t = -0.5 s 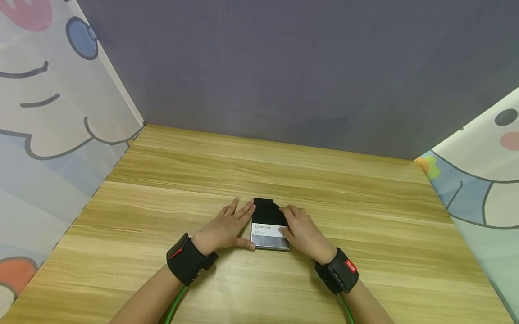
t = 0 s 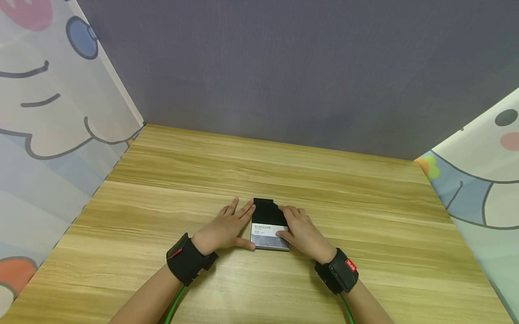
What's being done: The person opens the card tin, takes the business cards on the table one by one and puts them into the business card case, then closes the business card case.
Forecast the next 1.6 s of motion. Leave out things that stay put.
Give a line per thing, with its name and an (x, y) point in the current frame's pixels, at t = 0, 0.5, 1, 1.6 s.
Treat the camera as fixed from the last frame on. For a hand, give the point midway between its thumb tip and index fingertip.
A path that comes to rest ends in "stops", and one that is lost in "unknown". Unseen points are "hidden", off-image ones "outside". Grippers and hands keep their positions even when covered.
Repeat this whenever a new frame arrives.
black business card case: (270, 226) (270, 225) (270, 228) (269, 241)
right hand: (278, 224) (280, 222) (281, 222) (280, 241)

